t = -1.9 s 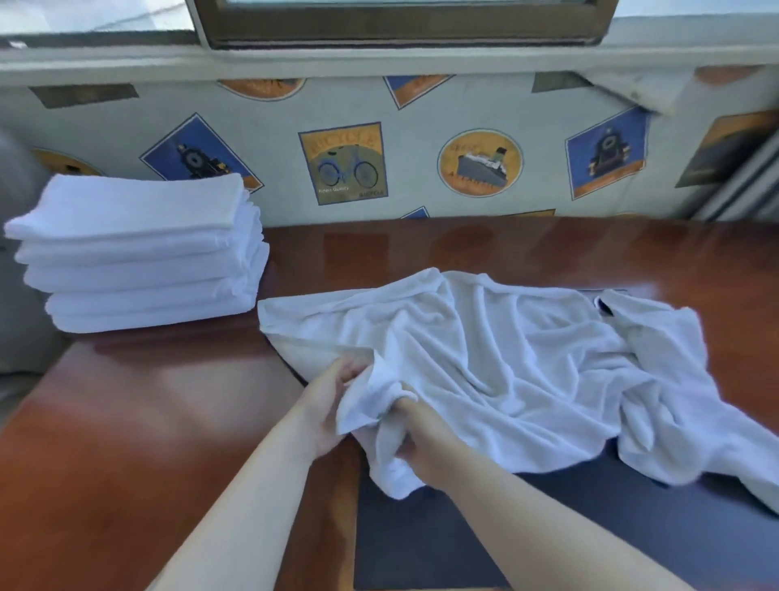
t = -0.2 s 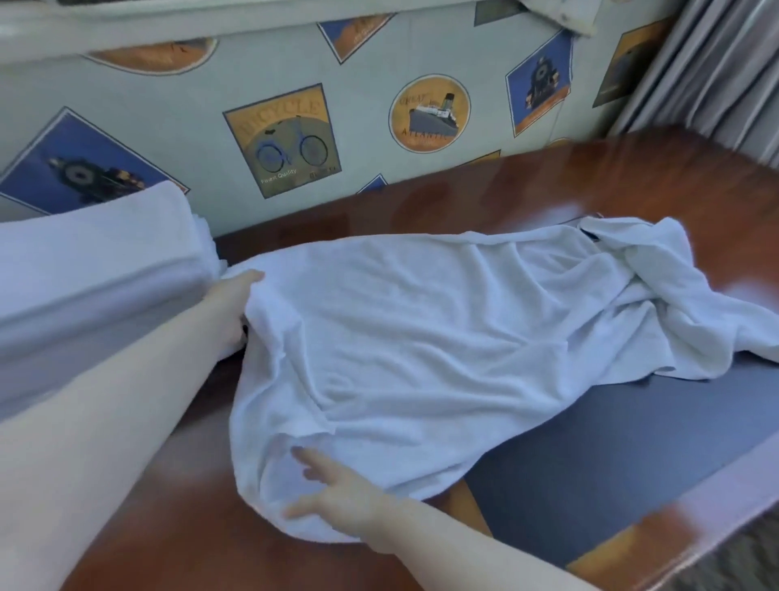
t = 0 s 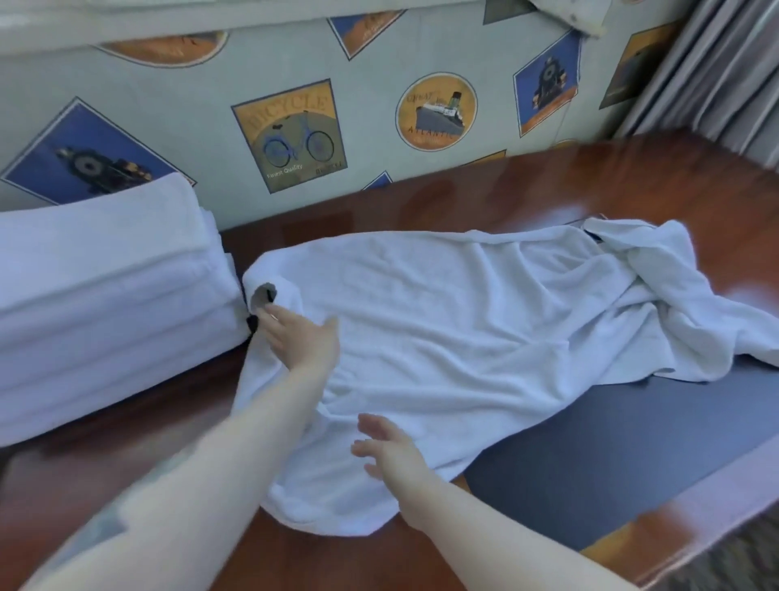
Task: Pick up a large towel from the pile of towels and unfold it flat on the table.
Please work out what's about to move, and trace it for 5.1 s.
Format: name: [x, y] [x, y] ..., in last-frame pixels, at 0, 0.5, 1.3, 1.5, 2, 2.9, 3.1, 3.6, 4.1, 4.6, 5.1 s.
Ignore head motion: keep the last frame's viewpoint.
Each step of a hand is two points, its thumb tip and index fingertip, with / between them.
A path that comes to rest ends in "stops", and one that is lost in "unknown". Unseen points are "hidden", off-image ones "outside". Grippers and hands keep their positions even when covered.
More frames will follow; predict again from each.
large white towel: [475, 347] [506, 333] [570, 295] [588, 292] [647, 248] [630, 275] [694, 265] [725, 288] [750, 292] [650, 317] [589, 309]
left hand: [332, 319]/[272, 306] [576, 410]/[568, 361] [710, 361]/[661, 321] [668, 308]/[659, 300] [708, 283]/[665, 242] [706, 312]/[713, 319] outside/[777, 315] outside outside [710, 290]/[682, 266] [698, 314]/[656, 298]
right hand: [355, 452]/[357, 418] [633, 413]/[624, 390] [665, 283]/[664, 256] [660, 281]/[676, 282] [761, 162]/[765, 148] [716, 262]/[712, 267] outside outside outside [773, 332]/[744, 308] [640, 233]/[616, 237]

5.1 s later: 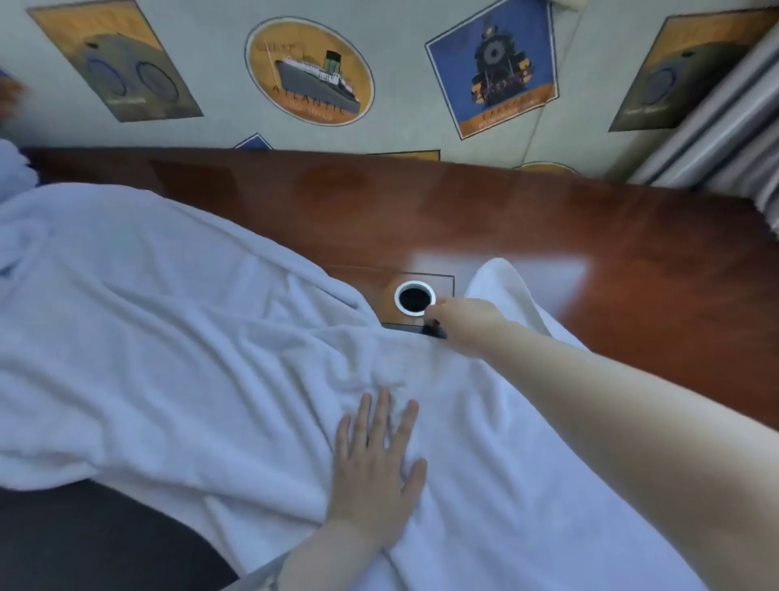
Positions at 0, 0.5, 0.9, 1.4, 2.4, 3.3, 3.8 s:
large white towel: [268, 390] [303, 355] [298, 354] [325, 354] [349, 377] [104, 462] [48, 401]
left hand: [418, 474]/[407, 421] [436, 442]/[434, 378] [458, 376]/[437, 323] [458, 368]/[435, 317] [500, 457]/[501, 403] [450, 402]/[468, 399] [148, 451]/[167, 461]
right hand: [452, 326]/[426, 317] [595, 200]/[598, 187] [479, 339]/[478, 305] [601, 326]/[607, 330] [700, 379]/[686, 374] [430, 501]/[427, 534] [241, 446]/[240, 414]

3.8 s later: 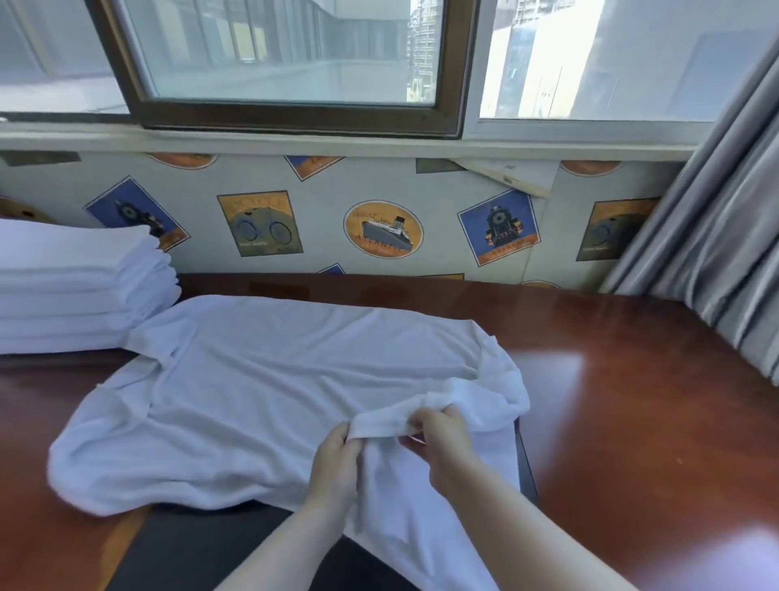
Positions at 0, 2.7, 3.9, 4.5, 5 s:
large white towel: [298, 402] [401, 426] [381, 426] [292, 416] [262, 414]
left hand: [362, 431]/[376, 436] [535, 484]/[520, 476] [385, 434]/[386, 454] [221, 479]/[244, 458] [134, 532]/[147, 510]
right hand: [415, 430]/[412, 410] [564, 409]/[588, 417] [534, 244]/[536, 266] [293, 177]/[307, 181] [202, 401]/[203, 383]

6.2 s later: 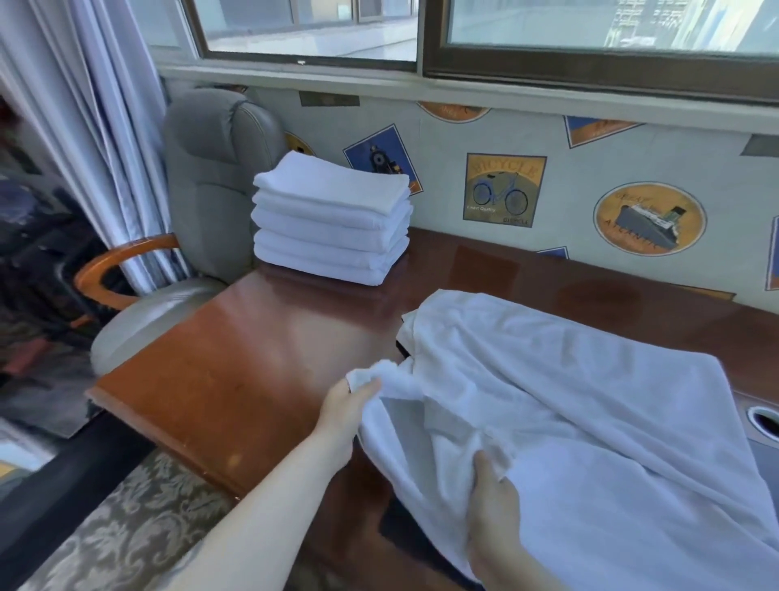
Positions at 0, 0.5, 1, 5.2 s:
large white towel: [584, 451] [480, 437] [434, 445] [504, 465]
left hand: [381, 384]/[379, 375] [286, 437]/[286, 441] [269, 448]/[284, 457] [331, 434]/[322, 441]
right hand: [477, 450]/[460, 461] [380, 416]/[365, 427] [270, 441]/[280, 415] outside

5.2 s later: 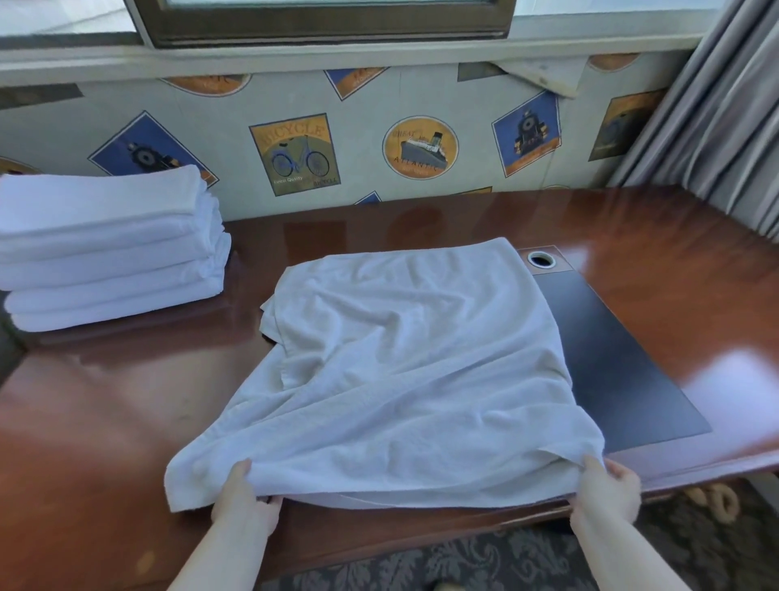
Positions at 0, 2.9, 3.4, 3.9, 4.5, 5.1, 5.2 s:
large white towel: [414, 378] [422, 351] [400, 331] [411, 327] [433, 293] [416, 268] [410, 267]
right hand: [589, 454]/[603, 460] [534, 332]/[519, 328] [503, 253]/[503, 254] [499, 260]/[507, 263] [487, 248]/[499, 244] [463, 207]/[476, 207] [455, 197]/[465, 195]

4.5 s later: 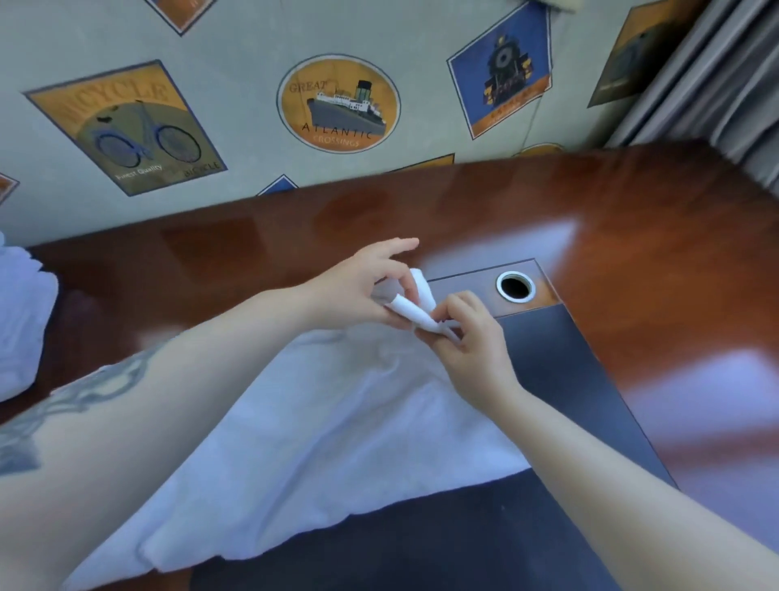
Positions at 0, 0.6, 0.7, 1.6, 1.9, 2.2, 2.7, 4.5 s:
large white towel: [323, 439] [202, 562] outside outside hidden hidden hidden [685, 392]
left hand: [407, 323]/[409, 301] [313, 397]/[329, 377] [258, 375]/[286, 374] unknown
right hand: [421, 330]/[438, 334] [320, 381]/[343, 395] [281, 389]/[295, 403] [579, 232]/outside unknown

